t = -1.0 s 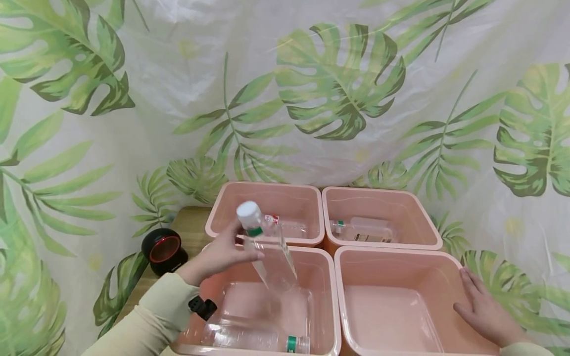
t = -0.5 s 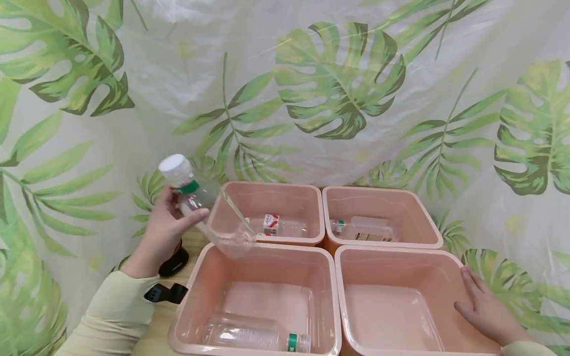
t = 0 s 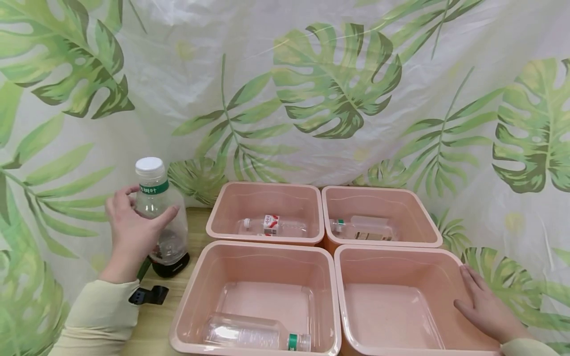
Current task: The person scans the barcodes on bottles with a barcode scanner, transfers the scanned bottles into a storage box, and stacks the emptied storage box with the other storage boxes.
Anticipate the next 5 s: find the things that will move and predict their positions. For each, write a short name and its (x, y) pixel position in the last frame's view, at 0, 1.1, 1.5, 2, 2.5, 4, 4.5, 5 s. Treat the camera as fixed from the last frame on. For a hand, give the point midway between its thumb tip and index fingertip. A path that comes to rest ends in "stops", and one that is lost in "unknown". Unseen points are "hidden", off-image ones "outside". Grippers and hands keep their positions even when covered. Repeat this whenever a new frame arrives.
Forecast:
clear tea bottle with green neck band and red-patterned label: (160, 215) (154, 246) (152, 241) (165, 201) (224, 198) (352, 213) (372, 219) (383, 224)
left hand: (150, 197) (139, 231) (135, 227) (143, 194) (195, 191) (316, 207) (337, 213) (345, 219)

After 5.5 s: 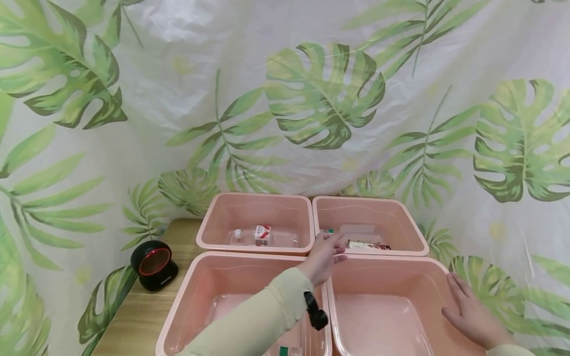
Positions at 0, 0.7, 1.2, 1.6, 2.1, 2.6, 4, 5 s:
clear tea bottle with green neck band and cream bird label: (260, 349) (260, 349) (260, 349) (269, 323) (274, 311) (283, 276) (273, 303) (171, 222)
left hand: (329, 234) (264, 310) unknown

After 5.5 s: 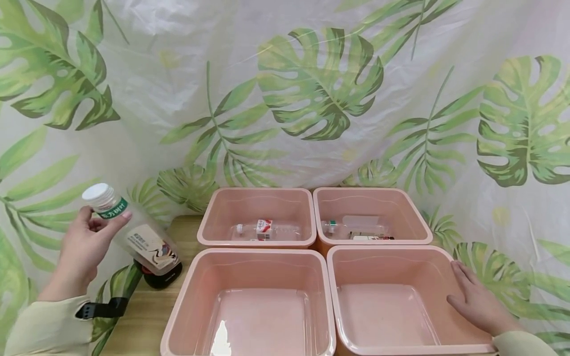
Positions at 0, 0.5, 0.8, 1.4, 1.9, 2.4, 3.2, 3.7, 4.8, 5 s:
clear tea bottle with green neck band and cream bird label: (136, 233) (145, 245) (145, 245) (148, 244) (147, 233) (173, 196) (263, 204) (307, 212) (359, 221) (353, 221)
left hand: (116, 214) (117, 222) (119, 225) (124, 222) (125, 214) (142, 185) (232, 191) (274, 200) (328, 215) (323, 219)

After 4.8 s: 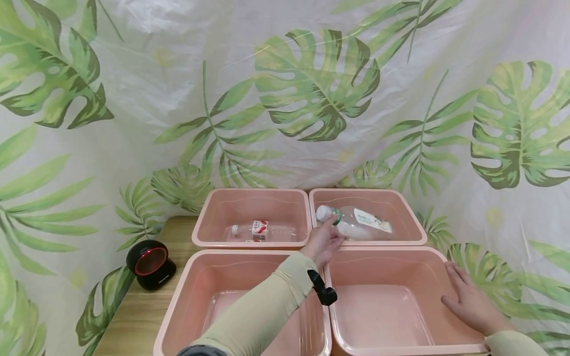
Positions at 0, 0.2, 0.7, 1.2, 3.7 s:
pink plastic storage box: (248, 310) (248, 310) (248, 310) (248, 310) (269, 244)
left hand: (324, 216) (319, 220) (273, 226) (200, 242) unknown
right hand: (431, 276) (431, 277) (432, 276) (417, 267) (330, 188)

